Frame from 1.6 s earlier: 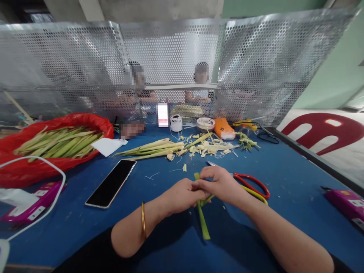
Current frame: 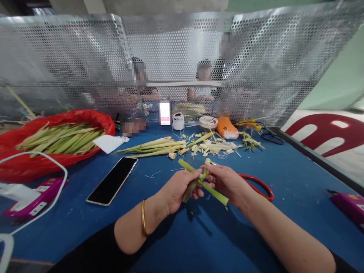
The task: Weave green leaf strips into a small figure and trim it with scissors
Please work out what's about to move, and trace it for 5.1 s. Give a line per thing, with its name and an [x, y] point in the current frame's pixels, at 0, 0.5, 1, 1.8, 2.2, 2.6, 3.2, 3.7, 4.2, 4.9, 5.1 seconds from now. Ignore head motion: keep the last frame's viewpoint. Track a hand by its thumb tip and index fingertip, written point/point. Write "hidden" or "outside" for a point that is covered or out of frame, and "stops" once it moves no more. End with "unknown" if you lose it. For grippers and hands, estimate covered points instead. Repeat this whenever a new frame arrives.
green woven leaf figure: [200, 179] [204, 188] [197, 163] [198, 166] [198, 168] [191, 162] [193, 166] [201, 179] [193, 169] stops
left hand: [203, 169]/[210, 182] [210, 182]/[213, 186] [201, 166]/[202, 157] [203, 166]/[202, 163] [205, 171]/[202, 164] [198, 166]/[199, 160] [198, 164]/[197, 164] [205, 173]/[205, 180] [198, 161]/[199, 172] [189, 162]/[192, 167] [189, 163]/[193, 165]
right hand: [202, 165]/[202, 170] [202, 167]/[207, 177] [193, 177]/[193, 179] [192, 178]/[196, 190] [193, 181]/[198, 193] [202, 165]/[204, 168] [202, 176]/[202, 181] [202, 167]/[206, 175] [205, 161]/[202, 168] [200, 174]/[201, 182] [200, 173]/[199, 179]

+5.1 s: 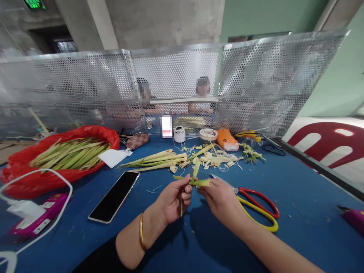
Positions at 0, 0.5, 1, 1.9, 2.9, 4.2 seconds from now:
green woven leaf figure: [193, 182] [196, 188] [204, 211] [205, 218] [189, 172] [193, 176]
left hand: [190, 177]/[194, 180] [200, 189]/[202, 193] [211, 213]/[211, 226] [217, 221]/[218, 231] [194, 174]/[192, 167] [195, 177]/[200, 173]
right hand: [201, 188]/[200, 194] [206, 184]/[205, 188] [198, 194]/[206, 200] [197, 194]/[205, 200] [193, 184]/[193, 184] [195, 188]/[196, 200]

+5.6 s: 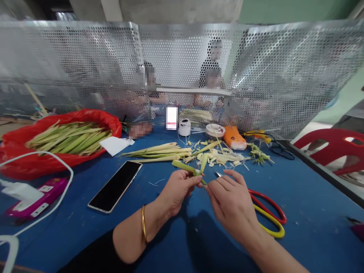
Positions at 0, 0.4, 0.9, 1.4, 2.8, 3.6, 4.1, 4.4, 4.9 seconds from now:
green woven leaf figure: [200, 174] [198, 175] [206, 211] [206, 209] [203, 200] [212, 216] [201, 179] stops
left hand: [206, 176]/[205, 178] [202, 176]/[201, 178] [218, 212]/[214, 218] [218, 211]/[214, 217] [212, 201]/[211, 206] [223, 214]/[207, 223] [203, 175]/[204, 180] [201, 173]/[203, 181] [204, 176]/[201, 188]
right hand: [209, 185]/[211, 198] [209, 186]/[213, 199] [205, 191]/[204, 193] [205, 190]/[209, 194] [212, 198]/[220, 209] [204, 184]/[210, 192] [204, 186]/[208, 195] [207, 184]/[213, 196] [206, 185]/[213, 198]

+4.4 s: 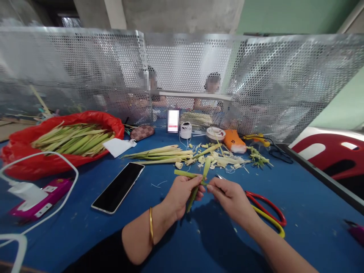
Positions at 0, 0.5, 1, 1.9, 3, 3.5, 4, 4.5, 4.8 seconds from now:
green woven leaf figure: [202, 180] [205, 180] [209, 189] [204, 181] [210, 214] [212, 214] [210, 209] [209, 199] [205, 196]
left hand: [204, 175]/[206, 183] [206, 178]/[203, 189] [214, 187]/[211, 194] [205, 176]/[208, 179] [221, 214]/[218, 220] [224, 216]/[223, 222] [220, 211]/[220, 218] [216, 189]/[214, 198] [211, 185]/[212, 195]
right hand: [209, 185]/[215, 198] [209, 186]/[215, 200] [211, 178]/[211, 186] [210, 183]/[209, 191] [213, 193]/[210, 196] [210, 200]/[206, 198] [205, 189]/[210, 197] [219, 170]/[213, 181] [213, 180]/[217, 184]

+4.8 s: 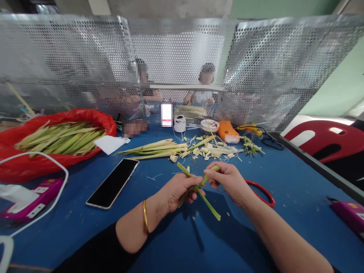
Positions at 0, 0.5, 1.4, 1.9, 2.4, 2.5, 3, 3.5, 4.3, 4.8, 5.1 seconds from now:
green woven leaf figure: [198, 186] [195, 170] [194, 171] [205, 194] [207, 203] [204, 201] [198, 178] [196, 175] [194, 171] [201, 174] [203, 173]
left hand: [204, 175]/[205, 185] [196, 164]/[201, 169] [198, 169]/[200, 167] [213, 198]/[212, 202] [212, 199]/[209, 213] [208, 196]/[208, 207] [197, 175]/[201, 186] [203, 170]/[204, 176] [199, 169]/[201, 169] [203, 176]/[207, 176] [206, 176]/[206, 177]
right hand: [205, 170]/[209, 174] [206, 166]/[205, 164] [190, 182]/[194, 194] [202, 184]/[199, 181] [203, 176]/[211, 183] [202, 176]/[209, 181] [203, 180]/[201, 179] [201, 178]/[196, 178] [200, 181]/[191, 180] [203, 174]/[206, 181] [204, 169]/[207, 173]

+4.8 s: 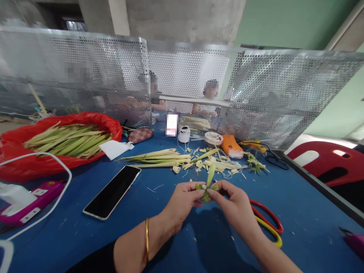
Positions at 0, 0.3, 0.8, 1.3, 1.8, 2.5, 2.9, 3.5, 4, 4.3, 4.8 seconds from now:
green woven leaf figure: [206, 189] [209, 188] [202, 187] [210, 193] [205, 189] [206, 199] [203, 198] [204, 194] [203, 186] stops
left hand: [209, 191]/[212, 191] [212, 191]/[211, 192] [205, 186]/[204, 187] [211, 196]/[217, 203] [212, 198]/[208, 191] [206, 200]/[209, 201] [201, 199]/[206, 201] [204, 192]/[206, 196] [202, 185]/[203, 187] stops
right hand: [208, 189]/[211, 197] [210, 184]/[213, 189] [213, 191]/[204, 192] [212, 184]/[218, 196] [208, 186]/[212, 195] [209, 194]/[203, 193] [209, 195]/[205, 196] [217, 181]/[209, 177] [209, 191]/[203, 189] [209, 183]/[208, 191] [211, 184]/[209, 180]

